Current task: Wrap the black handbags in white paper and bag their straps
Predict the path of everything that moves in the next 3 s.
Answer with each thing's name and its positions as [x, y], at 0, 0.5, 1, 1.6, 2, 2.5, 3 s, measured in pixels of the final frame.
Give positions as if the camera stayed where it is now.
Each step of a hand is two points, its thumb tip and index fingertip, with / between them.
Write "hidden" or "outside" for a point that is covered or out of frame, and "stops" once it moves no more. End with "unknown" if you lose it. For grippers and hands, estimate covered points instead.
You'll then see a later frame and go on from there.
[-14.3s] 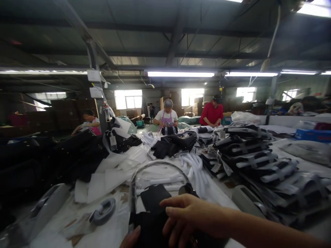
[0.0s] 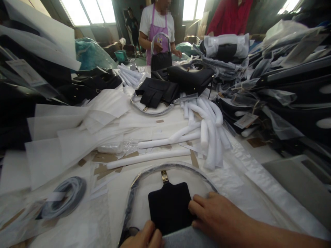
black handbag with hoop handle: [173, 233] [174, 234] outside outside outside outside outside
thin white wrapping sheet: [184, 240] [180, 239] outside outside outside outside outside
right hand: [192, 218]/[196, 220] [199, 234]/[194, 236] outside/[192, 236] [168, 208]/[164, 195] outside outside outside

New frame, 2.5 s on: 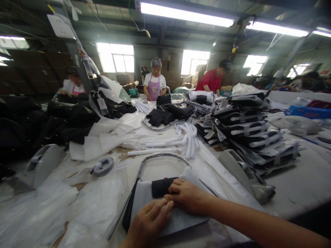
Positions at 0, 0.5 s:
left hand: [166, 214]/[172, 203] [169, 221]/[175, 215]

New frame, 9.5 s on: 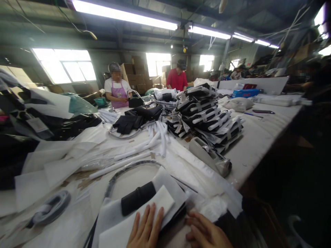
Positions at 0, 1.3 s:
right hand: [192, 227]/[186, 212] [177, 236]/[175, 204]

